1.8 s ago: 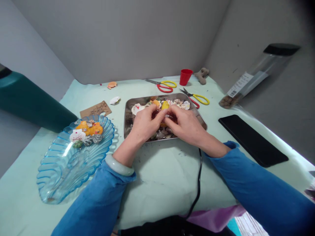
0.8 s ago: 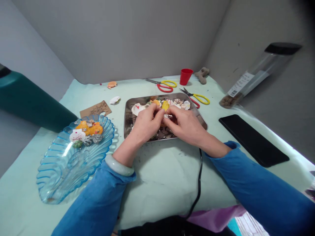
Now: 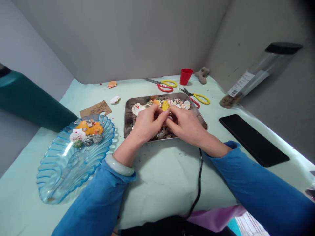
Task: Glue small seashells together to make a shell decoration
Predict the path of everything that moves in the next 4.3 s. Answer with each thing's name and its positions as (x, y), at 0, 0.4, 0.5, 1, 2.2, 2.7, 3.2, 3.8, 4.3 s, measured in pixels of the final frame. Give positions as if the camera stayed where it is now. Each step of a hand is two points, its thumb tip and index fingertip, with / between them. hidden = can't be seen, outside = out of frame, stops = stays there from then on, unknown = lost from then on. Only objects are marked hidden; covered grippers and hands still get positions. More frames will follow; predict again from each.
left hand: (169, 111)/(163, 118) (165, 110)/(160, 117) (166, 110)/(161, 117) (163, 109)/(161, 115) (166, 110)/(161, 117) (169, 111)/(161, 118) (168, 112)/(161, 119) (162, 109)/(160, 116) (166, 110)/(161, 117)

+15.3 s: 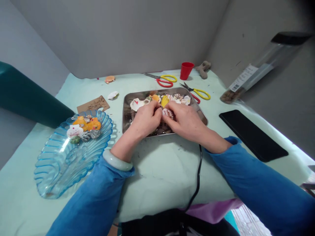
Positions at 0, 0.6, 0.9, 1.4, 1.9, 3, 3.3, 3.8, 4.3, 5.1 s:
right hand: (165, 115)/(168, 116) (165, 116)/(168, 117) (165, 115)/(168, 117) (164, 112)/(168, 114) (166, 110)/(168, 106) (166, 114)/(167, 113) (166, 114)/(168, 115) (166, 114)/(169, 115) (167, 110)/(167, 109) (167, 112)/(167, 111)

